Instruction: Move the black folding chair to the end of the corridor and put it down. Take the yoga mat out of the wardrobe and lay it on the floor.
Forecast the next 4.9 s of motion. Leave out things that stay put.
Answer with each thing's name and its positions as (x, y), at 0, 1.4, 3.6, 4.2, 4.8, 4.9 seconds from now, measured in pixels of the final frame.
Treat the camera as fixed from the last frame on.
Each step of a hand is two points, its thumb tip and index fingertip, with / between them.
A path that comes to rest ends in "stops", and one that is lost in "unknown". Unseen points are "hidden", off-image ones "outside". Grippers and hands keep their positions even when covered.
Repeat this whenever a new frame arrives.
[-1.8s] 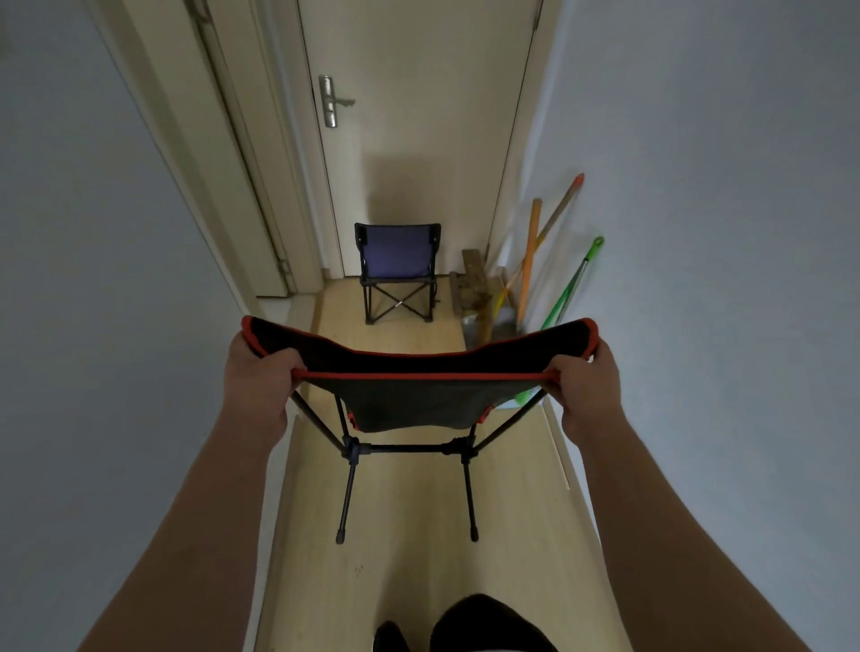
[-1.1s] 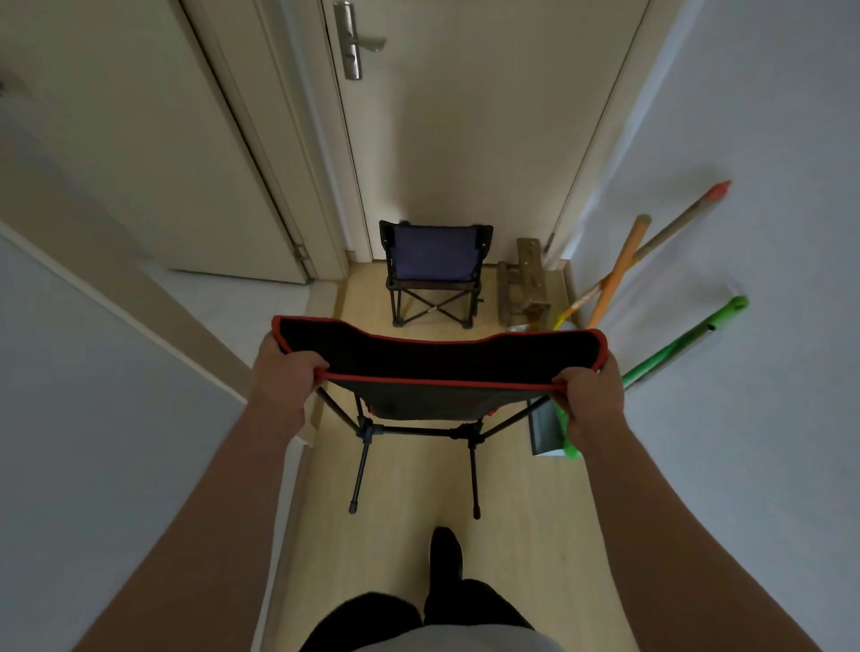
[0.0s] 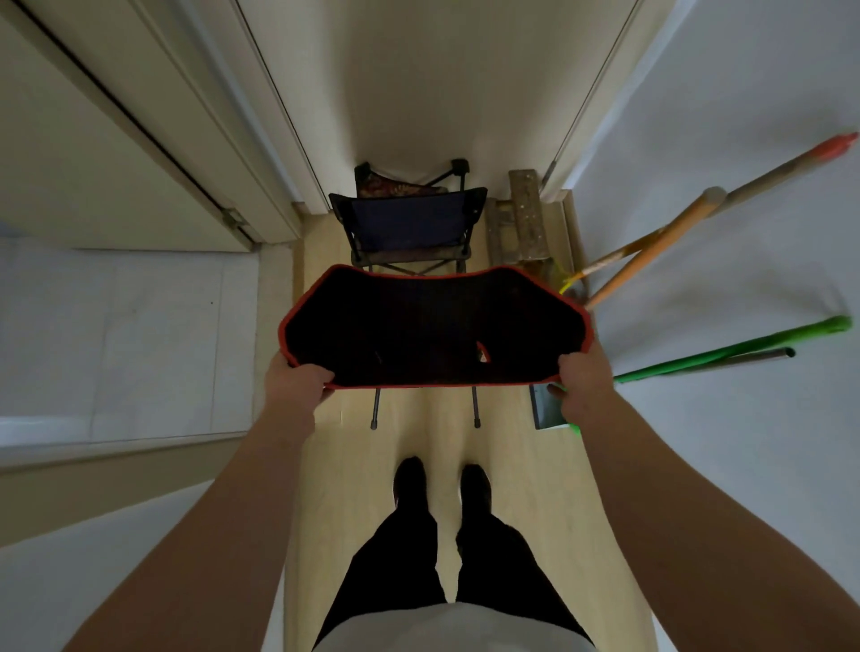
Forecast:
black folding chair with red trim: (433, 333) (449, 440) (453, 409) (461, 549) stops
left hand: (329, 381)/(307, 346) (348, 541)/(335, 519) (370, 474)/(363, 469) (393, 617)/(414, 515) unknown
right hand: (563, 367)/(567, 331) (564, 519)/(563, 498) (539, 447)/(547, 454) (800, 535)/(736, 500) unknown

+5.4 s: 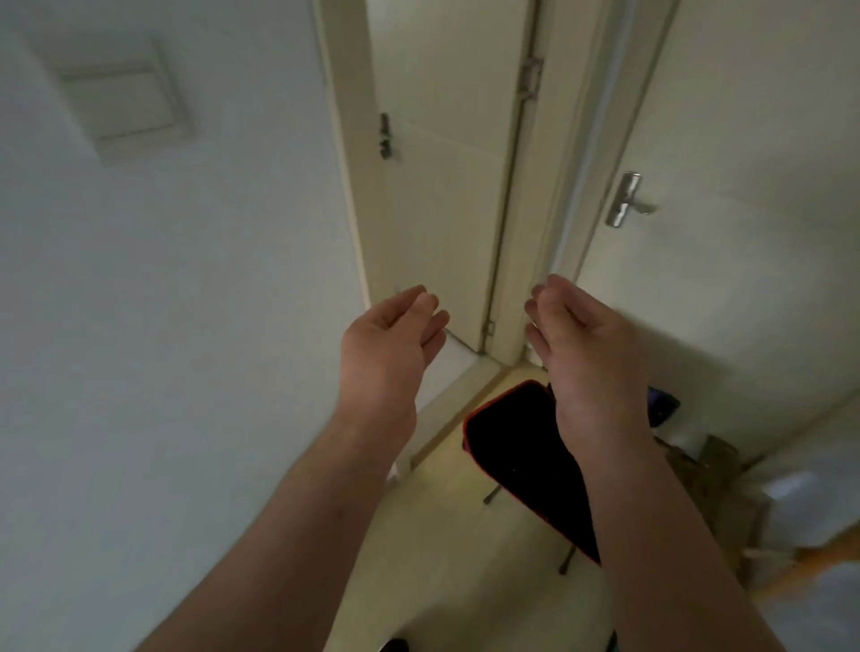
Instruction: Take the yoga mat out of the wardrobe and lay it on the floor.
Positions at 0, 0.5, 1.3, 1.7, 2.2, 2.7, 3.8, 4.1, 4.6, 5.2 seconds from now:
left hand: (423, 300)/(421, 293) outside unknown
right hand: (544, 291)/(534, 279) (115, 460)/(137, 413) unknown

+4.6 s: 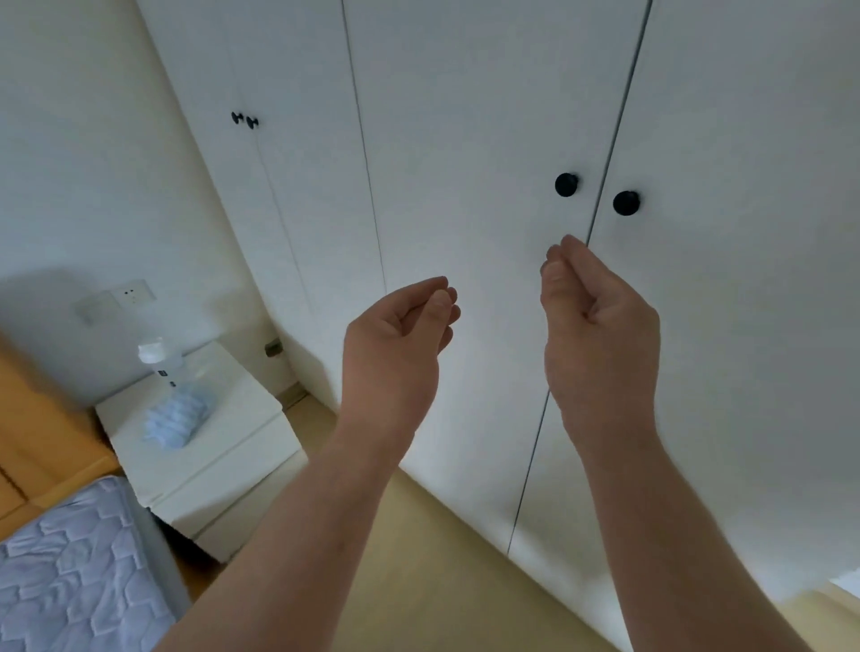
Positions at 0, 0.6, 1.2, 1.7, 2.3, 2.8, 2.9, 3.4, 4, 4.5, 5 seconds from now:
white wardrobe door with black knob: (477, 242) (477, 242) (467, 181) (442, 195) (408, 227) (333, 266) (312, 248) (262, 229) (246, 234) (287, 186) (287, 186)
left hand: (436, 296)/(444, 282) (487, 210)/(496, 202) (562, 176)/(569, 174) (511, 212)/(533, 200) (384, 256)/(389, 220) (275, 273)/(292, 269) (238, 268)/(257, 269) (128, 244)/(158, 245) (114, 249)/(124, 229) (338, 231)/(349, 236) (540, 214)/(557, 220)
right hand: (557, 266)/(561, 240) (559, 207)/(576, 210) (612, 208)/(639, 186) (584, 228)/(587, 232) (426, 235)/(433, 260) (291, 259)/(300, 248) (254, 261)/(265, 247) (155, 250)/(167, 224) (160, 247)/(148, 244) (409, 233)/(411, 222) (639, 215)/(653, 198)

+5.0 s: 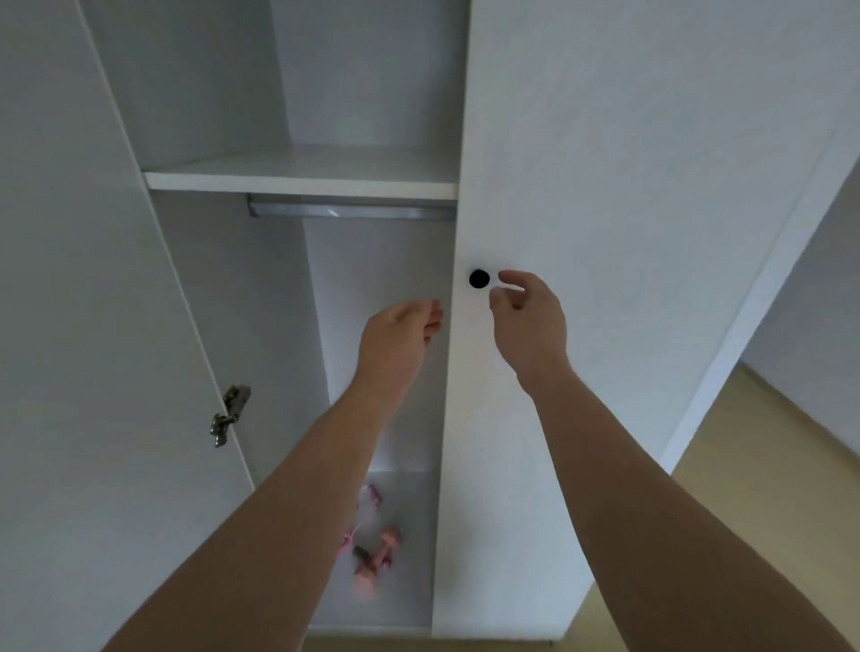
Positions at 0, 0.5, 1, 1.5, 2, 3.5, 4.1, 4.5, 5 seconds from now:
white wardrobe door with black knob: (605, 296) (603, 311) (620, 385) (761, 499) outside outside stops
rolled dark gray yoga mat: hidden hidden (523, 427) (523, 427) (523, 427) (523, 427) (523, 427) (525, 408) (527, 412)
left hand: (425, 306)/(444, 308) (427, 325)/(445, 325) (511, 387)/(523, 378) (762, 549)/(784, 509) outside (495, 466)/(502, 461) (500, 417)/(503, 412) (514, 391)/(505, 386) (510, 391)/(511, 397)
right hand: (500, 290)/(498, 274) (490, 295)/(473, 285) (558, 361)/(554, 361) outside/(788, 547) outside (547, 519)/(548, 520) (527, 427)/(536, 429) (536, 387)/(548, 402) (538, 392)/(544, 398)

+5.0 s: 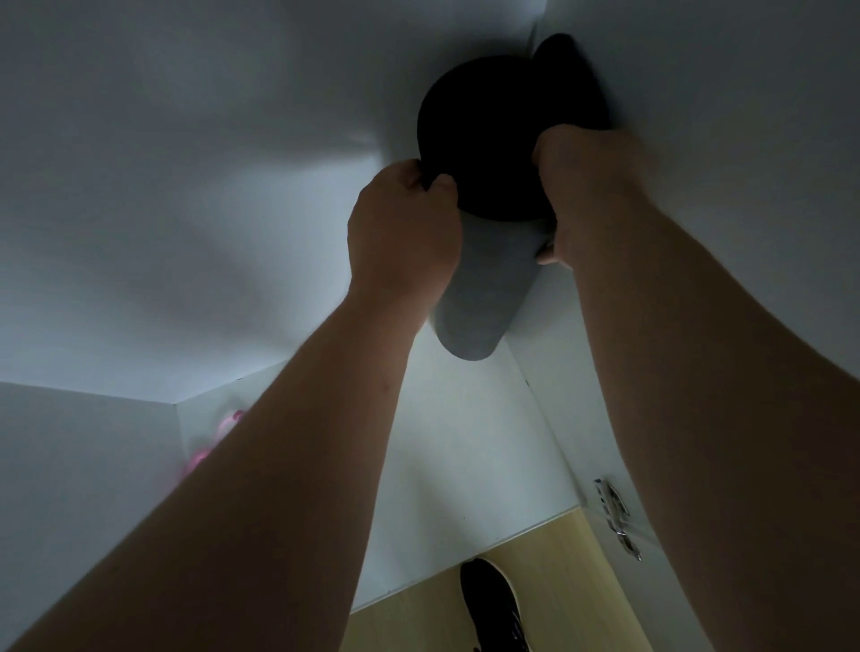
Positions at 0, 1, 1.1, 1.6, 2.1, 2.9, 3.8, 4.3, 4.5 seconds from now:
rolled dark gray yoga mat: (494, 215) outside outside outside hidden hidden hidden hidden hidden
left hand: (434, 186)/(448, 211) outside outside unknown
right hand: (537, 148)/(549, 154) outside unknown

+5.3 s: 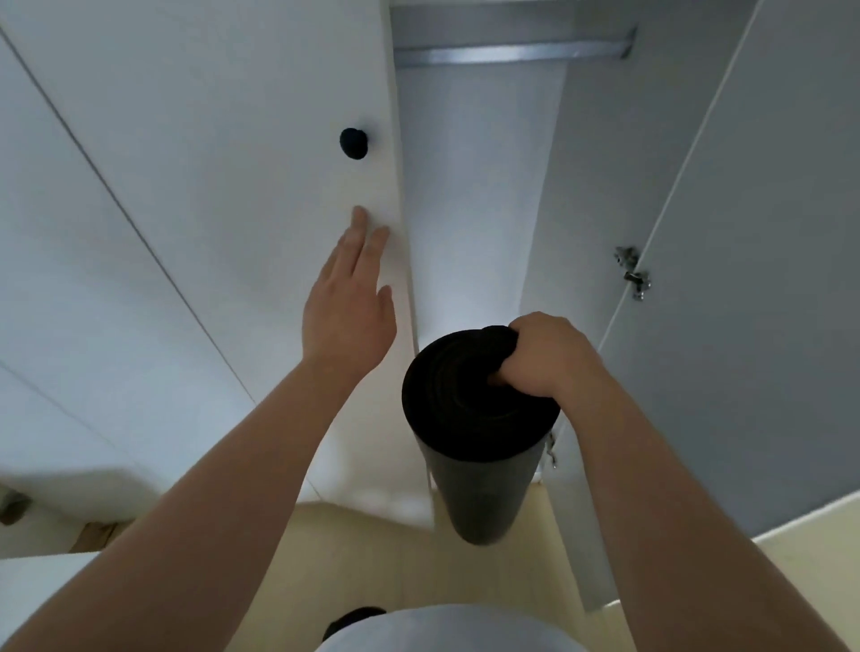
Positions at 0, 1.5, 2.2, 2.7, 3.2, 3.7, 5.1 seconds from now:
white wardrobe door with black knob: (269, 215) (353, 255) stops
white wardrobe door with black knob: (746, 296) (746, 296) (746, 296) (819, 274) (796, 273) (626, 252) (513, 202)
rolled dark gray yoga mat: (480, 436) (422, 441) (496, 513) (562, 522) (535, 498) (422, 470) (370, 388)
left hand: (380, 291)/(378, 227) (421, 363)/(480, 318) (541, 439)/(561, 433) (594, 446)/(615, 427) (559, 428)/(589, 406) (450, 410)/(482, 386) (375, 337)/(391, 317)
right hand: (496, 374)/(507, 361) (470, 394)/(502, 382) (554, 472)/(599, 454) outside outside (608, 325)/(604, 353) (423, 229)/(431, 208)

